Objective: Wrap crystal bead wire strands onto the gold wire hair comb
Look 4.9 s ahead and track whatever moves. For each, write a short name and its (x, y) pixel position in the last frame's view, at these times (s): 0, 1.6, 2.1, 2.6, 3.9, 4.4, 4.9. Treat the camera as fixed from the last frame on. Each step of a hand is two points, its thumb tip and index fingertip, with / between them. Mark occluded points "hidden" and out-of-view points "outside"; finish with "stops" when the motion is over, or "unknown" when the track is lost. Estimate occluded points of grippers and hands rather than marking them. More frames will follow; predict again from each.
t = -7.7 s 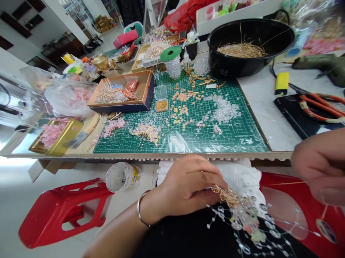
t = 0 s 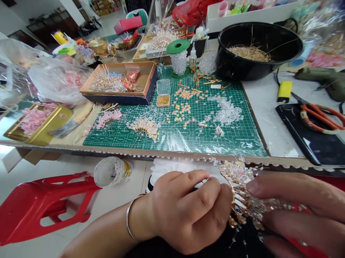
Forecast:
gold hair comb with crystal bead strands: (244, 193) (263, 231) (270, 236) (260, 211) (257, 198) (254, 202) (259, 197)
left hand: (220, 201)/(229, 195) (245, 202)/(270, 220) (255, 207)/(269, 214) (246, 193)/(252, 199) (222, 171)/(230, 180) (234, 176)/(244, 186) (229, 180)/(225, 168)

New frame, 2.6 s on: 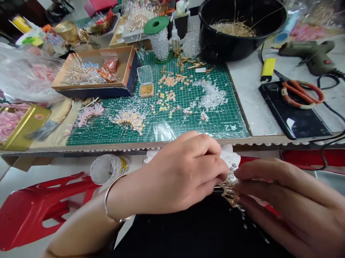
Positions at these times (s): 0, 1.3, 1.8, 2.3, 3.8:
gold hair comb with crystal bead strands: (232, 188) (230, 176) (226, 180) (228, 175) (249, 190)
left hand: (218, 173)/(224, 178) (194, 155)/(202, 162) (205, 158)/(215, 166) (201, 163)/(199, 152) (234, 190)/(236, 196)
right hand: (248, 195)/(235, 192) (223, 159)/(226, 165) (220, 163)/(226, 169) unknown

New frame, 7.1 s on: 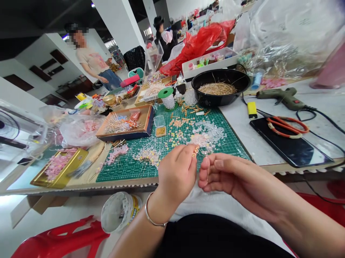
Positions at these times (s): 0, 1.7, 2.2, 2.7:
gold hair comb with crystal bead strands: (201, 145) (209, 142) (207, 148) (209, 146)
left hand: (192, 155)/(197, 149) (195, 150)/(202, 152) (198, 162)/(206, 151) (198, 155)/(204, 148)

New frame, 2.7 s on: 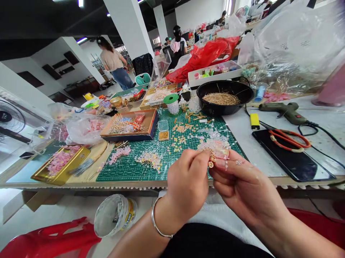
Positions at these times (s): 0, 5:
gold hair comb with crystal bead strands: (213, 153) (215, 183)
left hand: (203, 161)/(209, 155) (229, 212)/(234, 242)
right hand: (215, 162)/(225, 166) (222, 185)/(221, 187)

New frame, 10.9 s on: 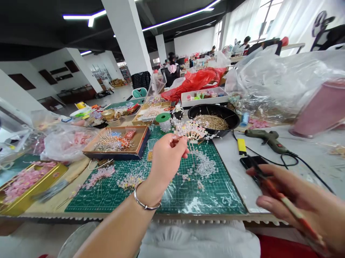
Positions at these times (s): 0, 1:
gold hair comb with crystal bead strands: (191, 133) (205, 118)
orange-handled pliers: (280, 199) (245, 141)
left hand: (186, 139)/(185, 147) (199, 123)/(197, 131)
right hand: (256, 190)/(253, 172) (225, 139)/(241, 137)

